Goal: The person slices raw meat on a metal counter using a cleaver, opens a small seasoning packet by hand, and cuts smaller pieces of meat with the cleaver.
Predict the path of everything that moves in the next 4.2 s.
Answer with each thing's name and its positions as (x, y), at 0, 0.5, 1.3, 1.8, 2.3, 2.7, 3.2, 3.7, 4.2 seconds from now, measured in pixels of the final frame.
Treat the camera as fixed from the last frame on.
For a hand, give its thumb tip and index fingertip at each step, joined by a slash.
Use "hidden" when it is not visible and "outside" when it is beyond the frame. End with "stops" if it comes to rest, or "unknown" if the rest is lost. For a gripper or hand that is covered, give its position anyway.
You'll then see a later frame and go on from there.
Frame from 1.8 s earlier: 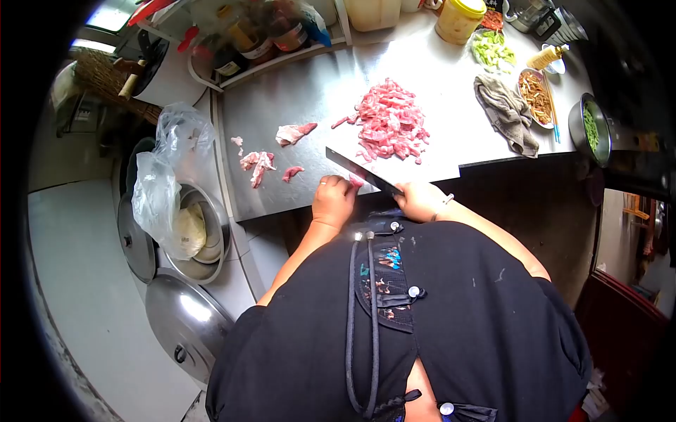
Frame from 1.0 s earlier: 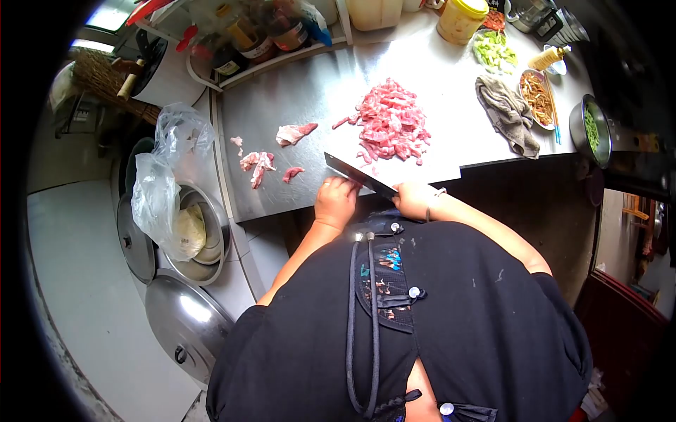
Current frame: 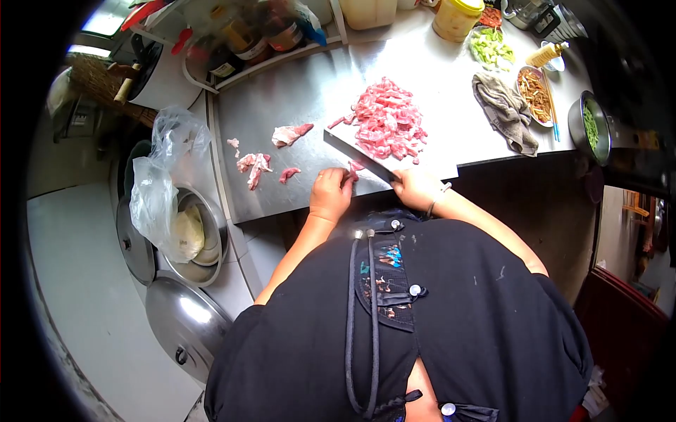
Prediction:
steel cleaver: (359, 156) (361, 170) (372, 144) (375, 174) (386, 160) (387, 162) (385, 166) (384, 166) (360, 175)
small strip of raw meat: (288, 174) (288, 174) (288, 174) (288, 174) (288, 174) (297, 169) (333, 161) (332, 168) (332, 167)
left hand: (350, 178)/(346, 180) (357, 179)/(356, 176) (357, 176)/(357, 167) (323, 178)/(319, 177) (280, 187)/(273, 180) (293, 176)/(290, 173) (332, 162)/(338, 152) (335, 178)/(334, 171) (336, 180)/(335, 176)
right hand: (394, 184)/(395, 183) (398, 195)/(397, 192) (395, 176)/(399, 173) (411, 196)/(410, 190) (419, 182)/(417, 178) (420, 183)/(415, 176) (422, 183)/(414, 176) (423, 182)/(416, 177) (402, 187)/(393, 180)

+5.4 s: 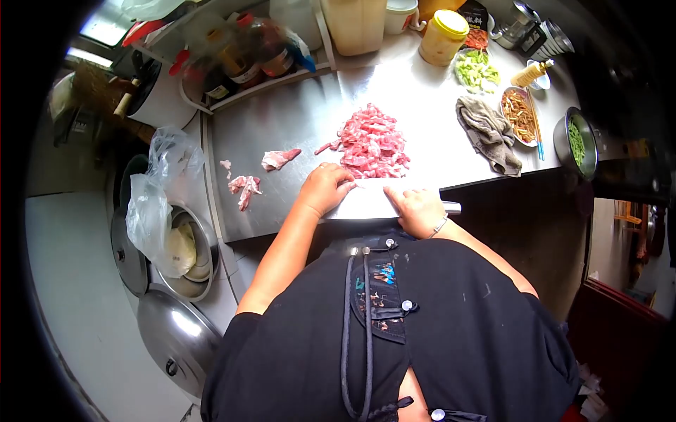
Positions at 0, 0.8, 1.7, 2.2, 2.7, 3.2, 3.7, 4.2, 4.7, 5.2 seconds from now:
steel cleaver: (370, 200) (412, 179) (405, 177) (403, 174) (401, 176) (380, 186) (374, 182) (356, 177) (387, 162) (410, 167)
left hand: (352, 185)/(350, 181) (362, 178)/(360, 163) (352, 169)/(345, 160) (364, 146)/(363, 138) (345, 179)/(342, 167) (360, 183)/(356, 178) (361, 185)/(361, 178) (361, 190)/(363, 180) (352, 189)/(348, 172) (362, 172)/(365, 163)
right hand: (403, 210)/(390, 188) (435, 211)/(432, 200) (429, 212)/(426, 206) (423, 210)/(420, 204) (422, 210)/(421, 206) (409, 213)/(406, 207) (406, 206)/(405, 206) (392, 198)/(387, 193) (410, 196)/(408, 188) (426, 204)/(425, 199)

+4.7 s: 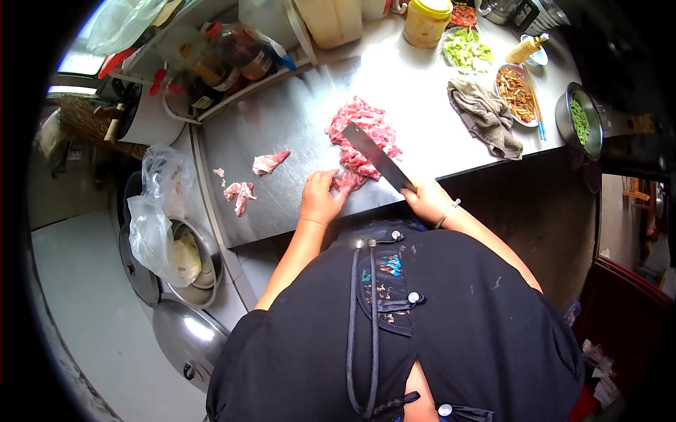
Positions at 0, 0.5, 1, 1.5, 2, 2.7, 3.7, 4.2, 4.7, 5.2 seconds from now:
steel cleaver: (376, 156) (402, 160) (399, 173) (409, 175) (419, 141) (413, 99) (475, 122) (552, 166) stops
blue and white seasoning packet: (280, 54) (280, 54) (280, 54) (280, 54) (280, 54) (280, 54) (258, 31) (292, 106) (321, 150) (331, 136)
left hand: (343, 187)/(337, 171) (351, 170)/(353, 160) (325, 177)/(329, 166) (290, 215)/(290, 206) (294, 233)/(293, 225) (303, 264)/(300, 259) (316, 293)/(312, 289) (328, 219)/(294, 193) (314, 186)/(311, 181) (325, 176)/(311, 182)
right hand: (402, 191)/(400, 182) (421, 197)/(420, 190) (414, 204)/(418, 199) (424, 204)/(429, 185) (431, 157)/(441, 131) (433, 130)/(434, 104) (268, 51)/(264, 30) (371, 89)/(344, 78) (420, 156)/(406, 154) (431, 168)/(422, 168)

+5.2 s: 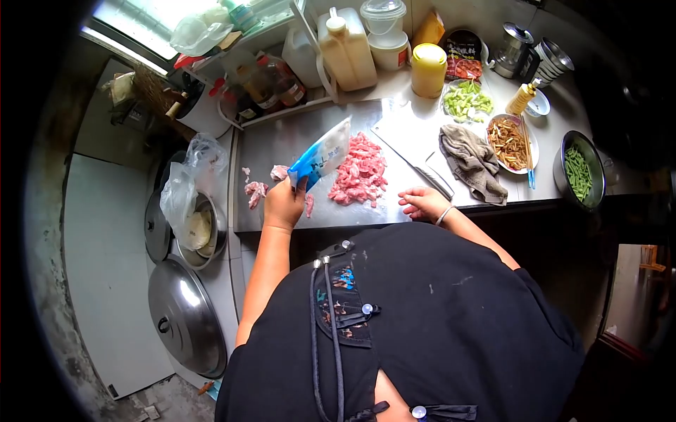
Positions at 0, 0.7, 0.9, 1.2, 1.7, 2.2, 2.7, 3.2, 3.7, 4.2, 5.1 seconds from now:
blue and white seasoning packet: (322, 155) (311, 170) (306, 162) (327, 155) (326, 136) (331, 132) (321, 120) (319, 131) (321, 145) (325, 151) (335, 153)
left hand: (306, 179)/(298, 183) (298, 193)/(294, 198) (302, 189)/(295, 192) (309, 184)/(306, 161) (309, 173)/(310, 151) (307, 153)/(306, 137) (290, 143)/(290, 127) (286, 150)/(287, 140) (291, 164)/(289, 155) (301, 165)/(297, 158) (314, 169)/(315, 159)
right hand: (403, 197)/(398, 197) (407, 202)/(403, 203) (408, 204)/(403, 205) (408, 206)/(403, 207) (405, 206)/(401, 207) (389, 140)/(386, 123) (355, 103)/(352, 101) (348, 117)/(348, 118) (354, 135)/(353, 135) (355, 144)/(354, 143) (353, 156)/(351, 150)

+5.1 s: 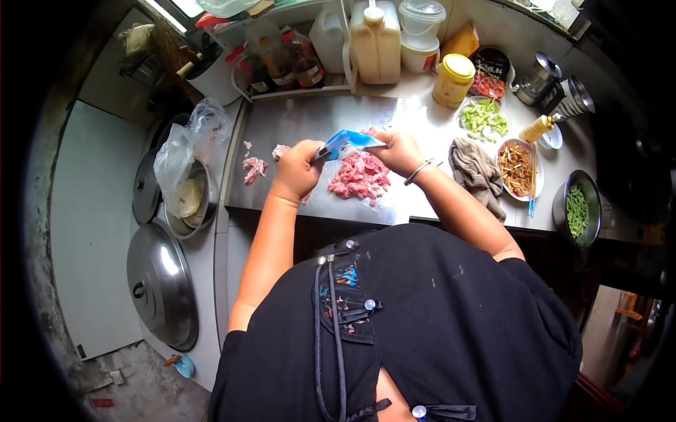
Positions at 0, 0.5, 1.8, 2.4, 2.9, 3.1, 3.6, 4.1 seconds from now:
blue and white seasoning packet: (348, 145) (342, 153) (351, 143) (352, 148) (346, 156) (342, 155) (347, 155) (342, 160)
left hand: (323, 157)/(327, 148) (313, 153)/(318, 145) (308, 151)/(317, 141) (317, 159)/(321, 152) (313, 164)/(316, 159) (309, 166)/(312, 160) (307, 164)/(308, 158) (314, 173)/(309, 154)
right hand: (365, 152)/(364, 144) (365, 158)/(362, 154) (377, 136)/(371, 130) (376, 149)/(376, 144) (373, 150)/(370, 143) (372, 152)/(368, 145) (376, 151)/(372, 144) (372, 152)/(368, 147)

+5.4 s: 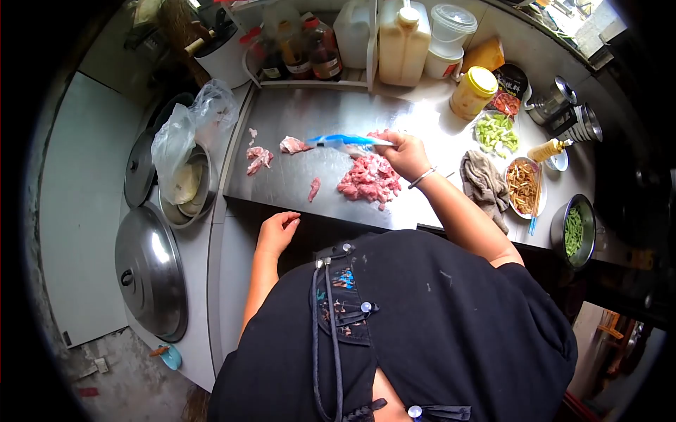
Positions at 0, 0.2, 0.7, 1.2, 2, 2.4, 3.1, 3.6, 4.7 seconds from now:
steel cleaver: (431, 158) (431, 158) (431, 158) (431, 158) (431, 158) (447, 133) (480, 142) (464, 154) (489, 152)
blue and white seasoning packet: (350, 142) (362, 151) (370, 148) (404, 119) (386, 91) stops
pile of sliced raw meat: (370, 174) (370, 174) (370, 174) (370, 174) (370, 174) (379, 163) (378, 166) (380, 159) (384, 159)
left hand: (297, 221)/(296, 215) (294, 223)/(294, 216) (299, 223)/(299, 216) (296, 231)/(296, 224) (321, 207)/(321, 197) (374, 183)/(374, 160) (376, 169)/(381, 156) (382, 196)/(387, 160) (378, 163)/(383, 157)
right hand: (377, 146)/(376, 143) (387, 157)/(386, 153) (397, 155)/(396, 151) (410, 106)/(406, 103) (445, 198)/(444, 184) (447, 204)/(448, 179) (463, 244)/(455, 216) (456, 244)/(442, 220) (472, 243)/(461, 223)

